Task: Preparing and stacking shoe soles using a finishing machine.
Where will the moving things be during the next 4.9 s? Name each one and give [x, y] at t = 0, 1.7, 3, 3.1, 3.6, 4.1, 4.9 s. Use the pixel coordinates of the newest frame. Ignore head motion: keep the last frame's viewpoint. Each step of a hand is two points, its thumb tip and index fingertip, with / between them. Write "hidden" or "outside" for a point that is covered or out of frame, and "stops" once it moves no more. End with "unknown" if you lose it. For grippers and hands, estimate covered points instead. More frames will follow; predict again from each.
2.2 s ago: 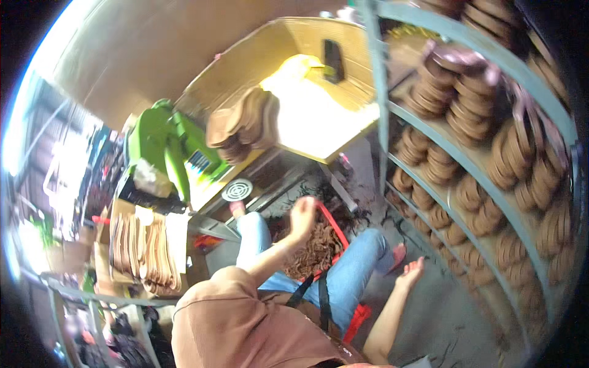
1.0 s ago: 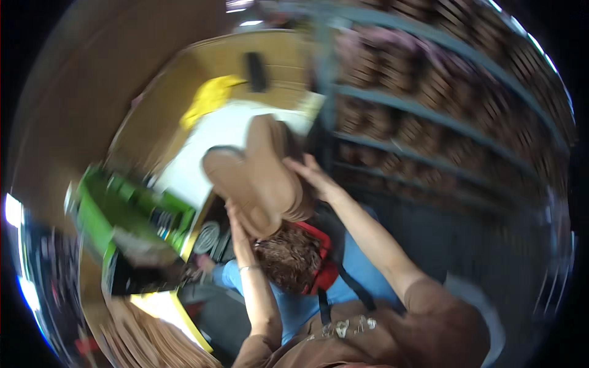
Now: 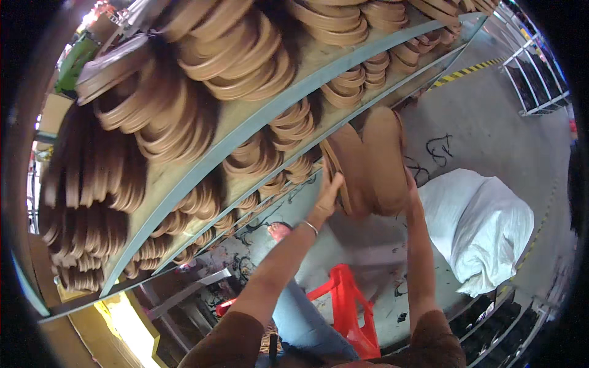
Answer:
left hand: [342, 172]/[327, 155] outside outside outside outside outside outside
right hand: [406, 165]/[394, 158] [246, 269]/[255, 259] outside outside outside outside outside

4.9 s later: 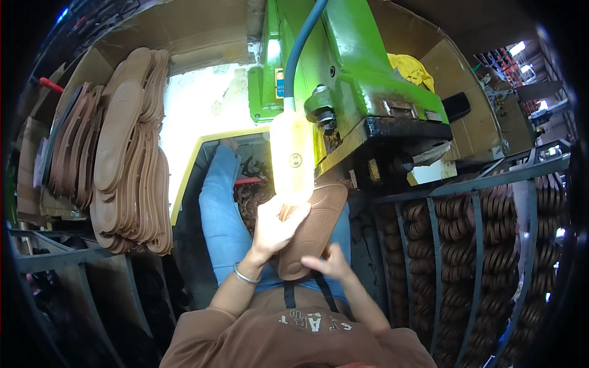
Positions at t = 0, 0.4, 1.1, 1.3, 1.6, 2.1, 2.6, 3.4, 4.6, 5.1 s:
brown shoe sole: [311, 230] [349, 227] [272, 213] [262, 226] [284, 225] [296, 211] [311, 208] [306, 237] hidden hidden
brown shoe sole: [117, 134] [117, 134] [117, 134] [117, 134] [117, 134] [117, 134] [117, 134] [117, 134] [327, 237] [330, 238]
left hand: [307, 208]/[305, 195] [319, 217]/[314, 192] [218, 208]/[216, 193] [210, 234]/[204, 231] [251, 243]/[245, 239] [269, 195]/[256, 187] [288, 193]/[277, 180] [288, 241]/[277, 230] [328, 220]/[324, 207] [313, 212]/[312, 204]
right hand: [309, 255]/[310, 239] [392, 246]/[394, 238] [339, 184]/[342, 177] [306, 198]/[318, 178] [323, 196]/[332, 180] [366, 180]/[361, 183] [376, 188]/[372, 185] [314, 212]/[329, 192] [322, 274]/[321, 260] [342, 279]/[343, 260]

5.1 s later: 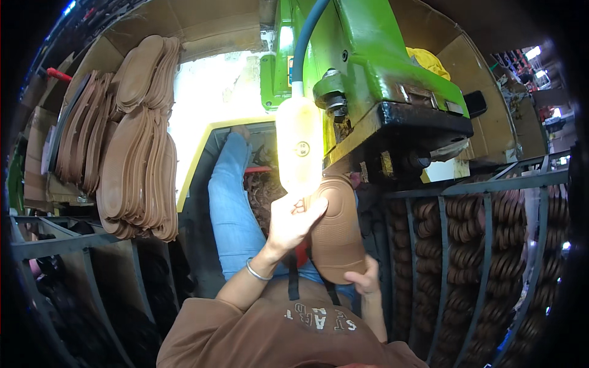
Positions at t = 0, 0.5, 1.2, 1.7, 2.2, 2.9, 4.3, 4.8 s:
brown shoe sole: [336, 232] [361, 198] [277, 211] [309, 201] [288, 221] [340, 231] [362, 217] [323, 206]
left hand: [320, 205]/[320, 196] [320, 198]/[318, 187] [216, 217]/[214, 204] [270, 198]/[261, 180] [268, 242]/[266, 226] [321, 204]/[321, 195] [324, 199]/[323, 204] [279, 210]/[276, 195]
right hand: [346, 275]/[348, 255] [421, 174]/[419, 161] [338, 189]/[339, 166] [381, 180]/[389, 165] [315, 187]/[322, 165] [353, 280]/[352, 264] [398, 253]/[397, 242] [395, 182]/[393, 172]

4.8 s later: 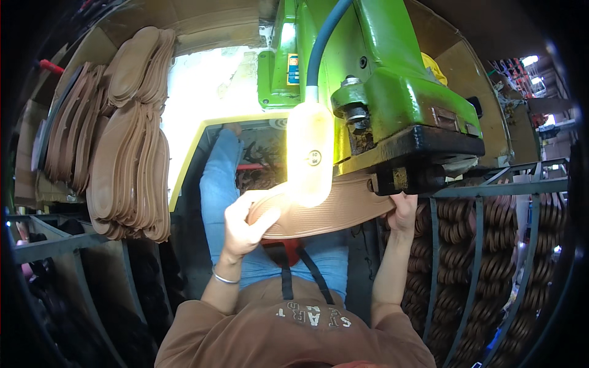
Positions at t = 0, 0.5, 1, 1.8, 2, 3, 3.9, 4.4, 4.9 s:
brown shoe sole: [322, 209] [348, 206] [334, 206] [302, 227] [348, 221] [402, 104] hidden hidden hidden
brown shoe sole: [109, 162] [109, 162] [109, 162] [109, 162] [109, 162] [139, 186] [317, 230] [353, 210] [289, 212]
left hand: [277, 212]/[274, 196] [322, 199]/[315, 192] [295, 198]/[289, 189] [292, 265]/[291, 248] [232, 226]/[226, 208] [125, 227]/[83, 203] [325, 198]/[322, 186] [313, 198]/[311, 185] [234, 211]/[232, 196]
right hand: [393, 185]/[391, 175] [396, 210]/[396, 197] [403, 185]/[397, 179] [311, 195]/[316, 176] [398, 192]/[399, 186] [396, 131]/[393, 138] [305, 268]/[304, 248] [401, 213]/[405, 203] [357, 193]/[364, 173]

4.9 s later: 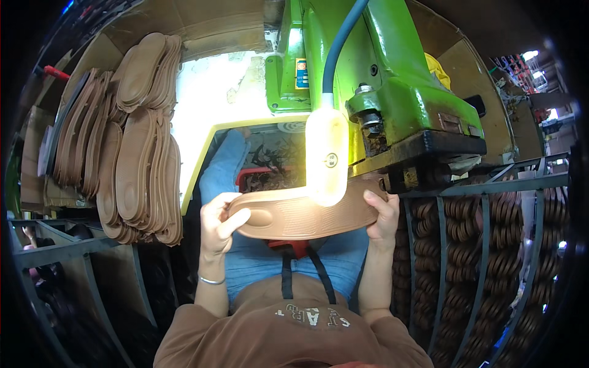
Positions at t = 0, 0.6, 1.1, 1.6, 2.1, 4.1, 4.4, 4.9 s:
brown shoe sole: [302, 213] [334, 206] [312, 218] [315, 223] [342, 233] [299, 221] [329, 216] [339, 231]
left hand: [247, 213]/[245, 199] [321, 208]/[314, 189] [285, 218]/[270, 208] [323, 199]/[317, 188] [318, 210]/[316, 198] [268, 234]/[247, 226] [331, 205]/[327, 187] [323, 214]/[318, 202]
right hand: [367, 194]/[373, 173] [374, 191]/[382, 184] [368, 189]/[376, 183] [337, 188]/[347, 173] [365, 274]/[366, 265] [326, 190]/[343, 163] [345, 192]/[366, 178] [350, 261]/[351, 251]

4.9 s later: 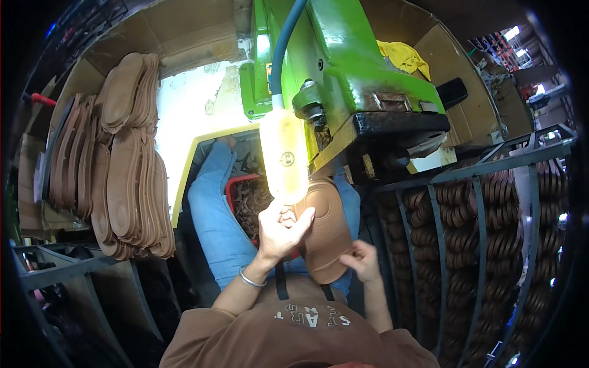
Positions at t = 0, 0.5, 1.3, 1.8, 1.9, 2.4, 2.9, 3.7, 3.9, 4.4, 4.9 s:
brown shoe sole: [324, 230] [316, 218] [409, 130] [395, 93] [397, 95] hidden hidden hidden hidden hidden hidden
brown shoe sole: [122, 181] [122, 181] [122, 181] [122, 180] [124, 181] [253, 225] [318, 232] [354, 201] [331, 199] [287, 205] [272, 211]
left hand: [307, 214]/[301, 202] [314, 209]/[309, 196] [145, 200]/[128, 194] [129, 217]/[119, 206] [127, 222]/[117, 210] [215, 247]/[220, 237] [329, 215]/[325, 202] [315, 201]/[312, 194] [293, 202]/[289, 188] [243, 211]/[239, 195] [217, 210]/[210, 193]
right hand: [342, 258]/[342, 248] [318, 245]/[318, 230] [435, 153]/[441, 148] [376, 120]/[391, 108] [348, 118]/[356, 101] [315, 201]/[311, 187] [307, 264]/[308, 250] [407, 181]/[406, 169] [395, 170]/[394, 155] [361, 183]/[366, 165] [340, 188]/[344, 167]

